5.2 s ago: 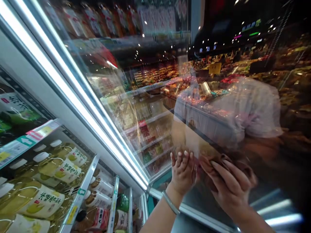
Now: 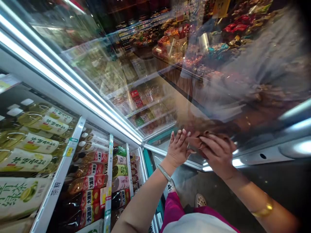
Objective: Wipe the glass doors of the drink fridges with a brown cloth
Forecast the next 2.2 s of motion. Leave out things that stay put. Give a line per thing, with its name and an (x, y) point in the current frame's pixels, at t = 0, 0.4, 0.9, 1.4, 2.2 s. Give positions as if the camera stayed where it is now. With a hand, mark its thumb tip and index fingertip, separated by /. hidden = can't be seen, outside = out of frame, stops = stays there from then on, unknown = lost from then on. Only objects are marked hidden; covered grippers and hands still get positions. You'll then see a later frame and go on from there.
brown cloth: (209, 141) (188, 133) (175, 129) (163, 129) (134, 107)
glass fridge door with beige frame: (185, 84) (173, 81) (159, 81) (149, 85) (146, 87)
left hand: (194, 147)/(190, 132) (178, 139)/(172, 124) (161, 126)/(156, 115) (147, 123)/(140, 112) (133, 115)/(121, 106)
right hand: (198, 144)/(197, 143) (181, 141)/(176, 138) (169, 135)/(163, 132) (159, 132)/(154, 129) (133, 118)/(124, 112)

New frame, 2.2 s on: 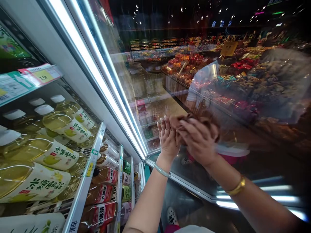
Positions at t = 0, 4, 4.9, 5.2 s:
glass fridge door with beige frame: (209, 107) outside hidden hidden

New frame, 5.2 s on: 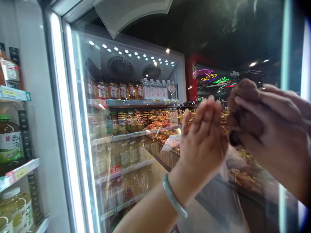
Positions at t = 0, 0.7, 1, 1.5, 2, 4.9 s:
brown cloth: (248, 110) (183, 130) (168, 88) (137, 91) (124, 110) hidden
glass fridge door with beige frame: (175, 168) (164, 167) (160, 168) (155, 170) (147, 172) (151, 197)
left hand: (221, 133)/(218, 107) (167, 126)/(165, 106) (156, 119)/(158, 101) (137, 117)/(138, 105) (123, 129)/(123, 114) (144, 160)/(126, 139)
right hand: (231, 125)/(234, 99) (183, 135)/(170, 126) (161, 101)/(163, 88) (129, 107)/(129, 94) (118, 120)/(114, 111) unknown

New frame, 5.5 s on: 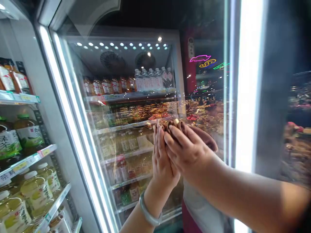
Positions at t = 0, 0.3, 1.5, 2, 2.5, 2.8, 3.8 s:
brown cloth: hidden (254, 102) outside outside outside hidden hidden
glass fridge door with beige frame: (163, 165) (175, 161) (199, 168) hidden hidden hidden hidden
left hand: (174, 150)/(163, 130) (238, 145)/(227, 108) unknown

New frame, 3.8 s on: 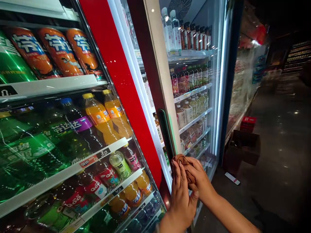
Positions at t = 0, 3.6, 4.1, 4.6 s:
brown cloth: (185, 168) (181, 97) (183, 100) (182, 103)
glass fridge door with beige frame: (194, 110) (188, 96) stops
left hand: (196, 192)/(181, 168) (186, 101)/(187, 95) (184, 103)/(185, 94) (182, 104)/(183, 98)

